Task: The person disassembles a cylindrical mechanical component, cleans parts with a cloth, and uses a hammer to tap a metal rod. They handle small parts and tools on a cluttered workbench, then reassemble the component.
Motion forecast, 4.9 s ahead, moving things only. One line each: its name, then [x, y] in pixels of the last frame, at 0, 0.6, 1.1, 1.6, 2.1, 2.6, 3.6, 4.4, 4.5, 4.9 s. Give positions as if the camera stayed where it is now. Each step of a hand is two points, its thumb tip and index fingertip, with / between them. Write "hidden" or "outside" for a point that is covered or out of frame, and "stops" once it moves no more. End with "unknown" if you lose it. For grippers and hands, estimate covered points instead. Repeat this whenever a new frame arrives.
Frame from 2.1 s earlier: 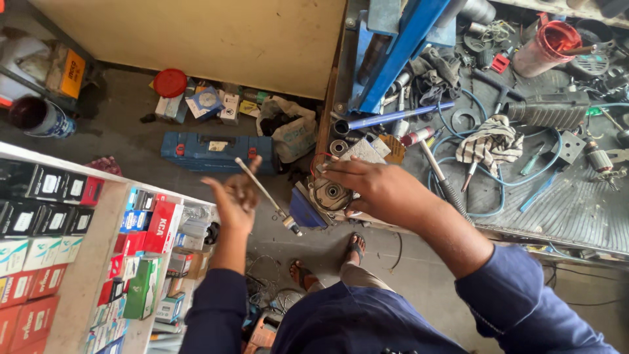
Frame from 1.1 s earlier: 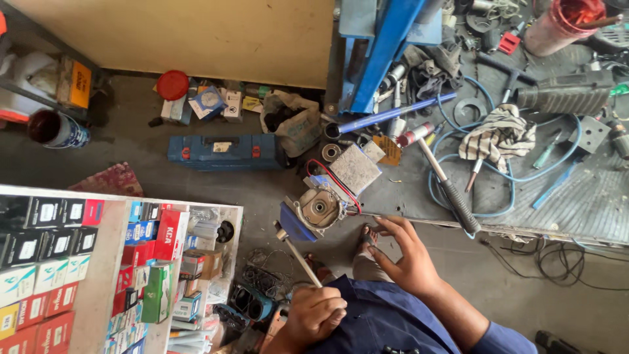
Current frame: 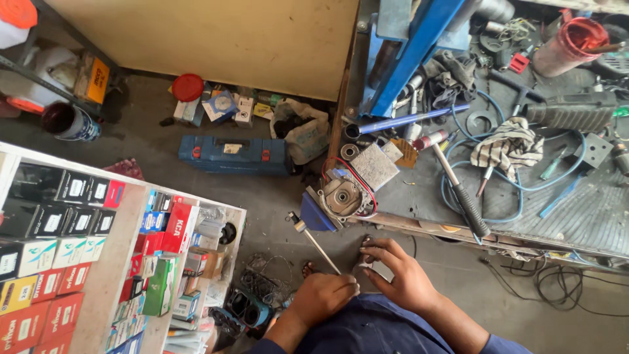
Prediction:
metal vise handle: [316, 246] [329, 259] stops
striped white cloth: [507, 148] [507, 148] [507, 148] [507, 148] [507, 148] [519, 145] outside [595, 221] [598, 217] outside
left hand: [355, 294]/[354, 288] [370, 271]/[358, 271] [520, 196]/[508, 167] [502, 181]/[491, 155] [468, 213]/[467, 195] outside outside outside outside outside
right hand: [368, 275]/[364, 251] [419, 305]/[422, 278] [486, 298]/[493, 273] [517, 304]/[525, 281] [568, 275]/[573, 250] outside outside outside outside outside

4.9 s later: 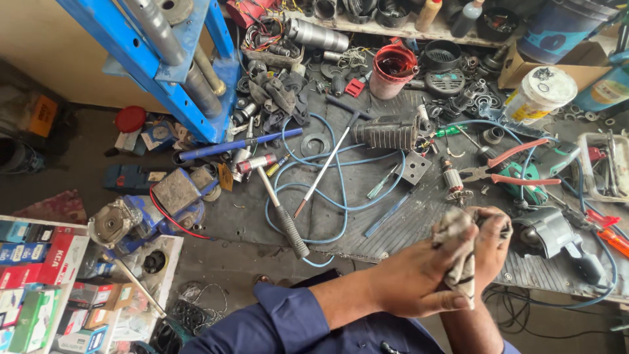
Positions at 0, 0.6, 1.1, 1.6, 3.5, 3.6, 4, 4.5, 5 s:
metal vise handle: [138, 285] [138, 285] [138, 285] [138, 285] [138, 285] [138, 285] [138, 285] [88, 240] [73, 208]
striped white cloth: [458, 251] [453, 224] [460, 262] [410, 283] [430, 216] stops
green-handled screwdriver with yellow shaft: hidden hidden hidden hidden hidden hidden outside [16, 336] outside
left hand: [468, 308]/[466, 224] [482, 257]/[478, 203] [501, 275]/[501, 251] [457, 275]/[463, 285] [356, 306]/[352, 289] [319, 327]/[315, 311] outside [5, 326]/[14, 333] outside
right hand: [500, 219]/[482, 211] [515, 242]/[457, 207] [599, 292]/[573, 237] [451, 315]/[519, 256] unknown

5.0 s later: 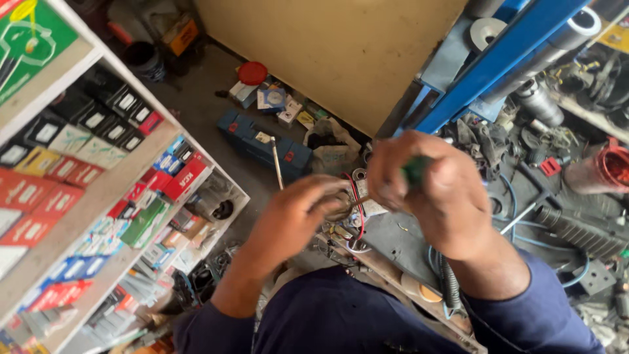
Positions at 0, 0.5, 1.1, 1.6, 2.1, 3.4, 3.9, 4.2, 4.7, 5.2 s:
green-handled screwdriver with yellow shaft: [401, 180] [346, 88] [337, 97] [338, 96] [342, 110] [368, 157] [367, 135] [354, 127] [352, 122] [340, 138]
red-faced hammer: [449, 280] [449, 280] [449, 280] [449, 280] [449, 280] [449, 280] [452, 243] [453, 244] [600, 246] [514, 228]
left hand: [330, 204]/[332, 186] [343, 155]/[347, 143] [337, 149]/[340, 143] [340, 155]/[341, 145] [340, 150]/[343, 147] [385, 158]/[385, 153] [380, 133]/[382, 143] [372, 127]/[372, 137] [364, 129]/[365, 134] [347, 149]/[338, 153]
right hand: [451, 168]/[403, 196] [355, 56]/[336, 99] [343, 63]/[331, 109] [337, 58]/[329, 100] [347, 78]/[333, 111] [452, 183]/[461, 178] [456, 247]/[479, 243] [458, 246]/[475, 248] [551, 234]/[554, 204] [536, 246]/[565, 194]

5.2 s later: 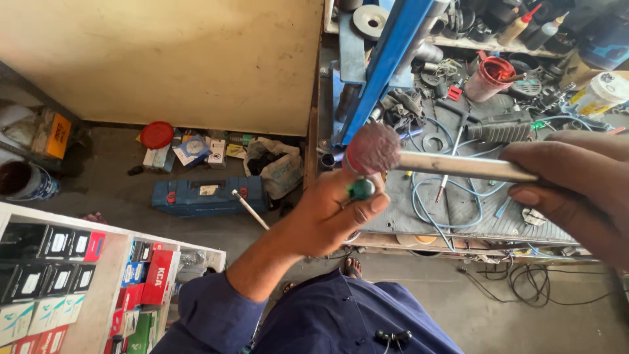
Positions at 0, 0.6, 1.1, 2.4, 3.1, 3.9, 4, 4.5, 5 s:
green-handled screwdriver with yellow shaft: [361, 189] [323, 168] [250, 167] [490, 155] [457, 159] [433, 162] [421, 154] [413, 158] [413, 158]
red-faced hammer: [482, 168] [471, 201] [466, 216] [482, 174] [478, 179] [473, 183] stops
dark grey cloth: [403, 108] [403, 108] [403, 108] [423, 96] [476, 147] [532, 126] [540, 125] [576, 139] [549, 159]
left hand: [386, 201]/[371, 204] [340, 172]/[338, 179] [246, 181]/[243, 169] [501, 101]/[498, 70] [575, 120]/[564, 124] [515, 147]/[513, 125] [511, 147]/[507, 122] [576, 132]/[563, 137] [584, 149]/[580, 154]
right hand: [538, 191]/[531, 144] [531, 202]/[534, 170] [463, 230]/[476, 208] [525, 181]/[521, 155] [567, 128]/[569, 112] outside/[620, 78] outside outside outside

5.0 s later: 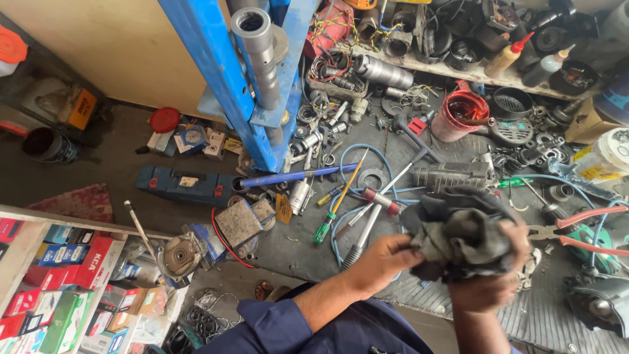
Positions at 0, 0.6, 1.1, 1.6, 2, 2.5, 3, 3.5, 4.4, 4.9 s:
red-faced hammer: [362, 240] [362, 240] [362, 240] [362, 240] [362, 240] [390, 248] [387, 249] [370, 253] [314, 259] [328, 256]
T-handle metal rod: [387, 188] [387, 188] [387, 188] [387, 188] [387, 188] [383, 194] [378, 153] [170, 204] [65, 306] [82, 283]
dark grey cloth: [460, 236] [446, 236] [381, 231] [321, 165] [309, 165] stops
left hand: [418, 253]/[429, 254] [440, 311]/[446, 264] [418, 230]/[412, 204] [377, 188]/[383, 173] [392, 223]/[386, 213] [382, 223]/[378, 230] [368, 241]/[371, 243] [209, 293]/[209, 282] outside [0, 278]/outside
right hand: [475, 269]/[500, 227] [467, 243]/[454, 225] [445, 253]/[390, 246] [419, 274]/[416, 254] [403, 292]/[393, 270] [391, 296]/[386, 270] [383, 289]/[379, 256] [340, 271]/[365, 265] [236, 281]/[268, 271] [259, 278]/[293, 273]

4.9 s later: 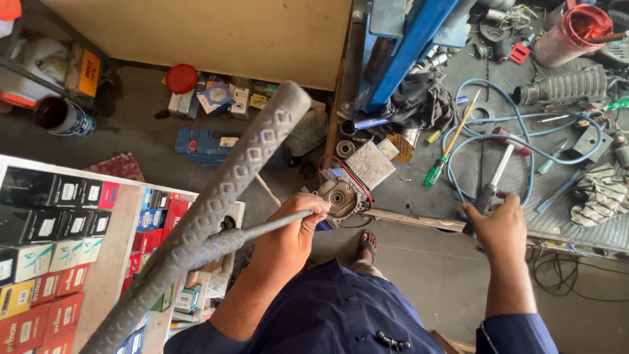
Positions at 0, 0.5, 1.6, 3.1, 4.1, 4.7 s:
red-faced hammer: [492, 185] [504, 183] [541, 177] outside outside [613, 210]
T-handle metal rod: [246, 234] [252, 231] [297, 252] [276, 252] [294, 249] [279, 241]
left hand: [322, 211]/[319, 208] [337, 212]/[335, 208] [141, 310]/[255, 178] outside outside outside
right hand: [466, 206]/[501, 198] [496, 197]/[491, 196] [551, 189]/[537, 202] outside outside outside

